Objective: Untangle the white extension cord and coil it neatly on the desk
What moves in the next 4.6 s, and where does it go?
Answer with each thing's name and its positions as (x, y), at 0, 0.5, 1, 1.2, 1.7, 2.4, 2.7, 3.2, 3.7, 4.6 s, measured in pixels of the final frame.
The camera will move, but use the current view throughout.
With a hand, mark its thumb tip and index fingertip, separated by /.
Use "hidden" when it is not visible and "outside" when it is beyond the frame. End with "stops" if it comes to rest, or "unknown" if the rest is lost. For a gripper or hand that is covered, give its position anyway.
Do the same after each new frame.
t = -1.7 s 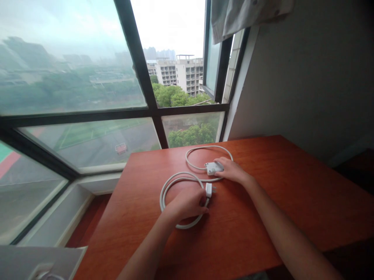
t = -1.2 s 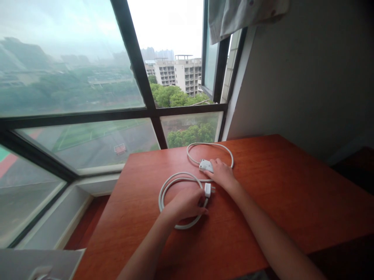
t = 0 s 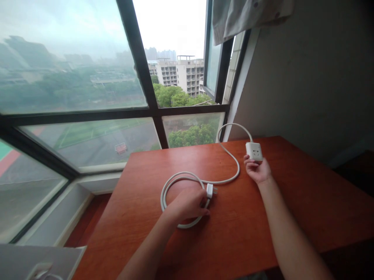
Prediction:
white extension cord: (209, 182) (210, 183) (208, 183) (203, 182) (201, 181) (203, 180) (203, 171) (189, 163) (193, 161) (194, 175)
left hand: (208, 216)/(203, 208) (207, 215)/(203, 207) (207, 215)/(203, 207) (207, 214)/(204, 207) (207, 215)/(206, 205) (199, 188)/(198, 194) (158, 127)/(165, 128) (126, 105)/(139, 106) (154, 144)/(160, 145) (189, 162)/(190, 164)
right hand: (255, 157)/(249, 153) (264, 161)/(257, 156) (247, 154)/(240, 155) (222, 163)/(221, 155) (212, 173)/(209, 163) (223, 165)/(219, 160) (217, 167)/(213, 163) (188, 167)/(187, 166) (213, 153)/(204, 151) (191, 164)/(187, 165)

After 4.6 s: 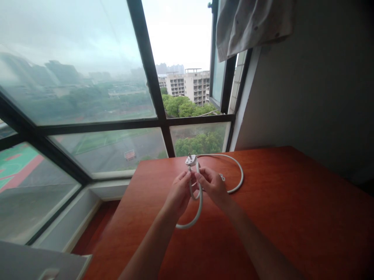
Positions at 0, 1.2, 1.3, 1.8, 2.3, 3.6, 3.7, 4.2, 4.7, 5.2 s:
white extension cord: (200, 185) (192, 187) (192, 188) (194, 190) (193, 191) (210, 185) (209, 186) stops
left hand: (195, 172)/(197, 173) (159, 164)/(158, 160) (162, 164)/(161, 160) (148, 160)/(153, 156) (140, 175)/(148, 177) (182, 163)/(183, 168) (183, 164)/(184, 170) (178, 169)/(180, 175) (177, 168)/(178, 175) (189, 172)/(191, 174)
right hand: (197, 175)/(193, 175) (167, 235)/(157, 224) (168, 230)/(161, 223) (176, 222)/(174, 224) (203, 191)/(205, 193) (204, 173)/(199, 164) (200, 175)/(196, 165) (194, 180)/(191, 167) (187, 190)/(188, 167) (197, 176)/(193, 168)

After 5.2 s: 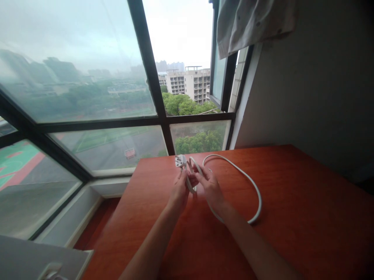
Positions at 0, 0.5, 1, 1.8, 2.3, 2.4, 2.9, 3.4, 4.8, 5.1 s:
white extension cord: (209, 185) (214, 185) (211, 188) (201, 188) (199, 190) (199, 190) (195, 190) (194, 189) (201, 214) (215, 190)
left hand: (189, 170)/(191, 171) (180, 166)/(180, 173) (189, 170)/(191, 172) (163, 165)/(165, 168) (160, 164)/(162, 166) (160, 165)/(160, 167) (154, 163)/(153, 167) (153, 162)/(152, 166) (151, 163)/(149, 166) (157, 164)/(154, 166)
right hand: (197, 173)/(193, 166) (221, 161)/(217, 157) (191, 182)/(186, 172) (180, 197)/(178, 196) (182, 202)/(180, 203) (184, 205)/(181, 206) (189, 219)/(183, 216) (215, 182)/(198, 175) (261, 209)/(256, 212) (260, 144)/(253, 143)

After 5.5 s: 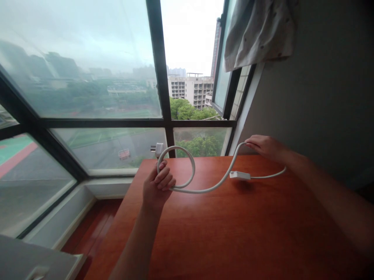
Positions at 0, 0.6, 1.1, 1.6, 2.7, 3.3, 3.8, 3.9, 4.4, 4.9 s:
white extension cord: (217, 183) (221, 177) (221, 169) (236, 170) (220, 178) (218, 183) (234, 191) (239, 191) (235, 177) (227, 177)
left hand: (162, 165)/(160, 168) (189, 174)/(190, 185) (188, 171)/(188, 178) (180, 168)/(179, 172) (199, 170)/(199, 179) (201, 173)/(202, 181) (199, 172)/(201, 179) (198, 172)/(200, 178) (197, 173)/(199, 180) (182, 168)/(185, 174)
right hand: (248, 145)/(246, 147) (244, 145)/(244, 137) (279, 139)/(281, 126) (317, 131)/(343, 117) (239, 135)/(239, 134) (224, 156)/(224, 138) (215, 167)/(210, 167) (226, 153)/(224, 148) (257, 126)/(257, 123) (242, 135)/(237, 137)

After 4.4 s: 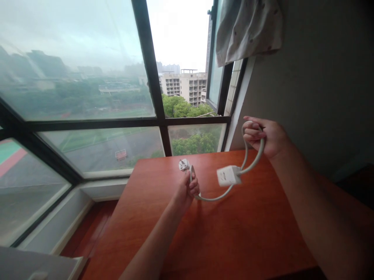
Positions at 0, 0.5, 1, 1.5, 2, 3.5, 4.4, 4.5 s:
white extension cord: (228, 173) (220, 173) (222, 167) (224, 169) (214, 175) (196, 194) (202, 199) (201, 199)
left hand: (191, 171)/(193, 178) (177, 167)/(179, 173) (187, 189)/(184, 199) (191, 199)/(188, 203) (194, 184)/(190, 190) (178, 169)/(180, 176) (192, 178)/(190, 185) (191, 177)/(191, 183)
right hand: (247, 122)/(247, 118) (233, 132)/(228, 133) (236, 129)/(234, 131) (247, 134)/(243, 134) (225, 147)/(223, 144) (203, 177)/(196, 173) (205, 176)/(202, 173) (206, 176)/(202, 174)

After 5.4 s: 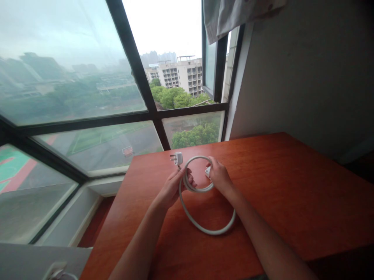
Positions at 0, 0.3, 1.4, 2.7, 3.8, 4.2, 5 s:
white extension cord: (201, 191) (202, 191) (201, 185) (195, 194) (197, 181) stops
left hand: (187, 170)/(191, 173) (183, 165)/(187, 171) (173, 165)/(175, 171) (182, 170)/(193, 174) (187, 175)/(193, 176) (190, 173)/(194, 176) (190, 171)/(194, 176)
right hand: (212, 169)/(205, 162) (211, 168)/(204, 163) (220, 169)/(223, 164) (197, 183)/(181, 182) (210, 175)/(206, 167) (213, 172)/(208, 168) (213, 173)/(208, 168)

